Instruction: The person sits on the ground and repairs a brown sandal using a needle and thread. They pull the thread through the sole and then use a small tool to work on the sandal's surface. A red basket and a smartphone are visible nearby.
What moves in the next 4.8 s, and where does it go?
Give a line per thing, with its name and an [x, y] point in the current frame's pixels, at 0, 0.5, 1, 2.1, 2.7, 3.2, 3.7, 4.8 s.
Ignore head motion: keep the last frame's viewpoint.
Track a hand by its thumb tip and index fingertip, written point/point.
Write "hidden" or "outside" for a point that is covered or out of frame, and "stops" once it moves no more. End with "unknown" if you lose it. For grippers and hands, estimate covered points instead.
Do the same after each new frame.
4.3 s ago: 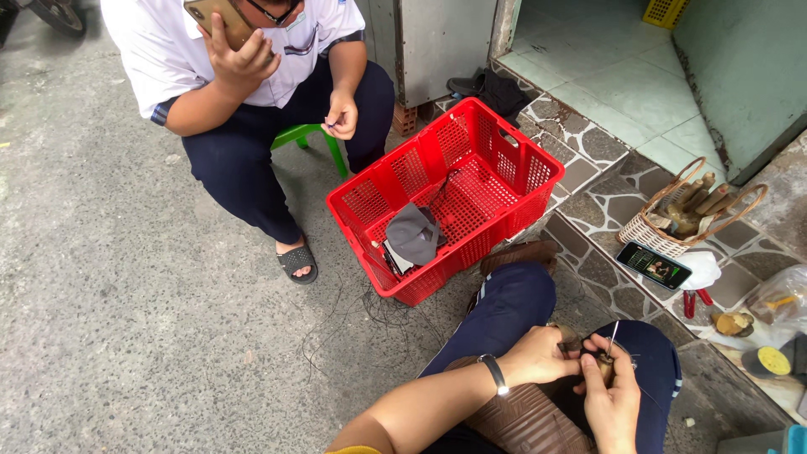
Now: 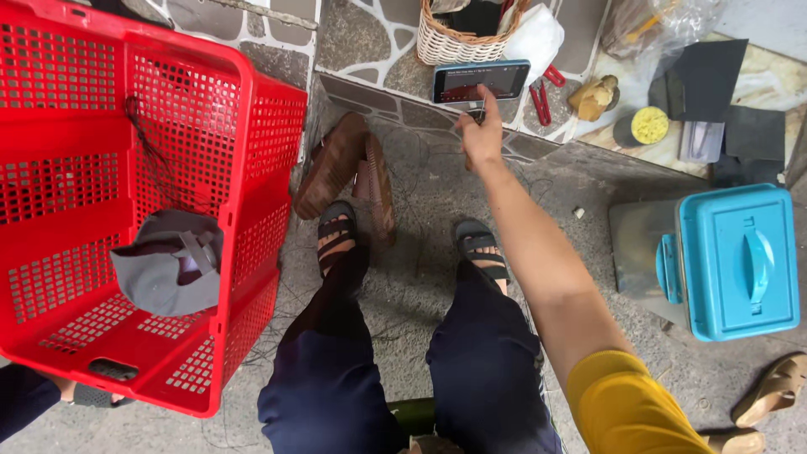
wooden-handled stitching awl: [477, 120] [488, 172] [581, 338] outside outside outside outside outside
leather finger guards: hidden [442, 447] outside outside outside outside outside outside
right hand: [468, 121]/[481, 92] [471, 178]/[480, 156] [561, 327]/[566, 310] outside outside outside outside outside

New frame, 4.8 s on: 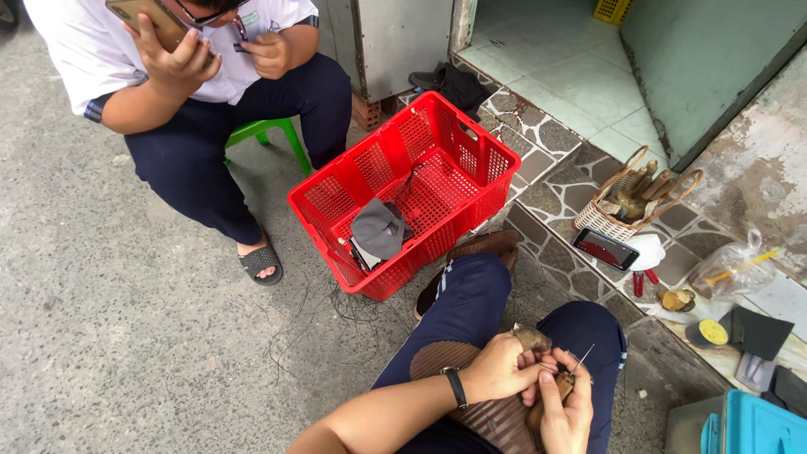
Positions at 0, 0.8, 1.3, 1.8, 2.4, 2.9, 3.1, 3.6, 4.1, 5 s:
brown sandal: [485, 414] [485, 414] [485, 414] [485, 414] [485, 414] [485, 414] [485, 414] [485, 414] [499, 406] [505, 404]
wooden-handled stitching awl: [564, 385] [562, 382] [554, 388] [552, 392] [553, 389] [549, 390] [550, 390] [705, 453] outside outside
leather finger guards: [531, 339] [529, 338] [529, 348] [522, 344] [522, 342] [523, 342] [523, 342] [522, 337] [520, 332] [476, 294]
left hand: [551, 375]/[547, 373] [548, 373]/[548, 371] [548, 377]/[552, 374] [539, 377]/[538, 369] [540, 376]/[539, 369] [541, 377]/[540, 368] [541, 376]/[541, 368] [548, 370]/[544, 360] [542, 358]/[544, 353] [491, 325]/[496, 312]
right hand: [546, 380]/[558, 358] [546, 378]/[555, 356] [538, 384]/[548, 365] [535, 383]/[545, 363] [536, 383]/[544, 361] [532, 386]/[540, 365] [533, 386]/[541, 365] [723, 434]/[728, 427] [568, 449]/[576, 417] outside

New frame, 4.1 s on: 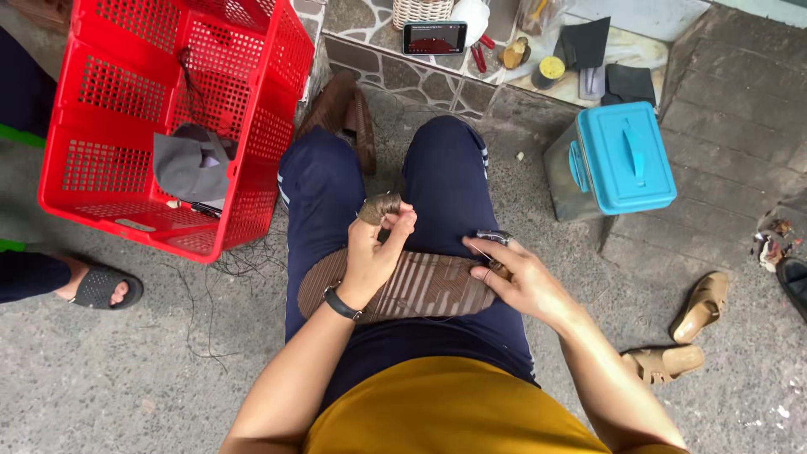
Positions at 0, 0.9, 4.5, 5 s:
brown sandal: [401, 286] [400, 291] hidden [386, 239]
wooden-handled stitching awl: [498, 266] [613, 225] hidden hidden
leather finger guards: [380, 208] [307, 204] [372, 225] [377, 225]
left hand: [413, 219]/[413, 213] [344, 226]/[342, 207] [391, 222]/[392, 224] [403, 258]/[400, 227]
right hand: [473, 279]/[468, 248] [601, 220]/[607, 198] [459, 17]/[452, 14] [433, 171]/[424, 153]

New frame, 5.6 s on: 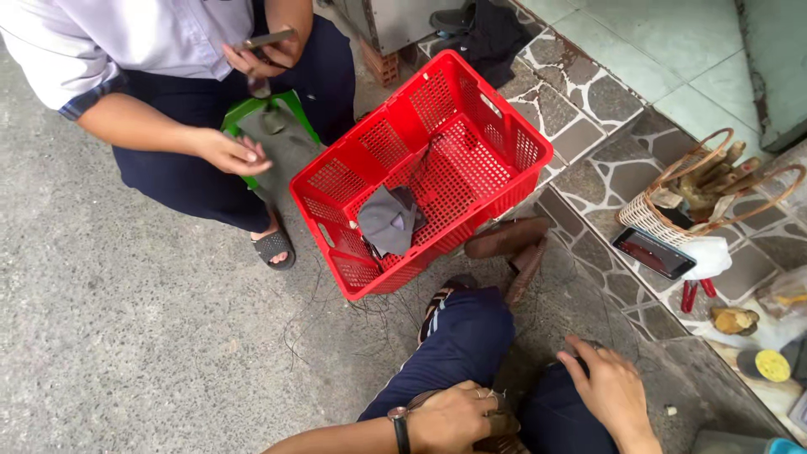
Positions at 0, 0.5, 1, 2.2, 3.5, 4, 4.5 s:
brown sandal: [492, 444] [496, 443] [497, 439] [523, 426] [616, 432] [594, 332] [573, 296]
leather finger guards: [499, 414] [501, 418] [501, 417] [507, 397] [491, 349] [494, 350] [520, 305]
left hand: outside/[517, 431] [486, 448]/[505, 432] [485, 447]/[499, 432] outside/[541, 418] [504, 386]/[518, 358] [505, 384]/[519, 359] [534, 364]/[534, 306]
right hand: [562, 364]/[569, 346] [524, 430]/[518, 411] [517, 440]/[515, 417] [555, 444]/[546, 405] [633, 426]/[650, 417] [629, 332]/[647, 321] [553, 334]/[560, 318]

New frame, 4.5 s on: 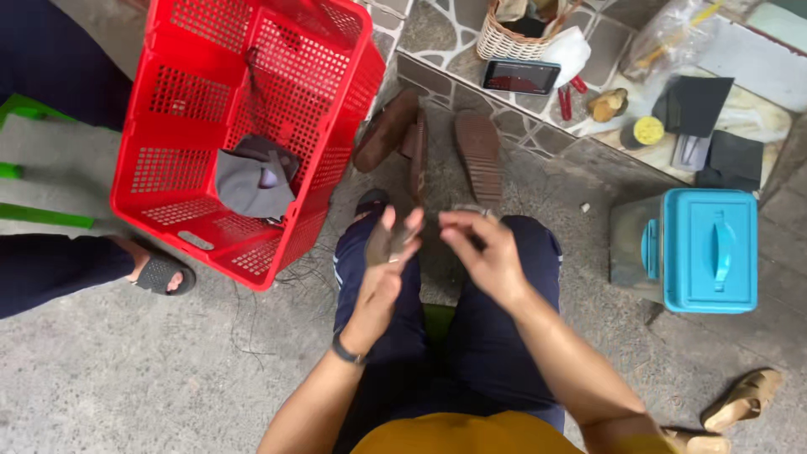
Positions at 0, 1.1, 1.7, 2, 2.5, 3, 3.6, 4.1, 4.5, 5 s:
leather finger guards: [388, 241] [427, 260] [435, 256] [446, 245] [452, 265] [440, 269] [437, 243] [362, 200] [428, 244] [442, 257]
left hand: [426, 293]/[404, 232] [443, 273]/[432, 228] [442, 293]/[461, 238] [450, 278]/[427, 231] [463, 289]/[462, 255] [462, 283]/[454, 263] [459, 249]/[451, 234] [364, 197]/[355, 202] [440, 235]/[434, 228] [480, 274]/[470, 247]
right hand: [442, 239]/[440, 222] [508, 214]/[518, 210] [461, 239]/[461, 239] [473, 238]/[473, 241] [469, 255]/[468, 243] [454, 277]/[451, 225] [452, 286]/[465, 217] [488, 281]/[467, 229] [605, 217]/[540, 165] [604, 217]/[519, 150]

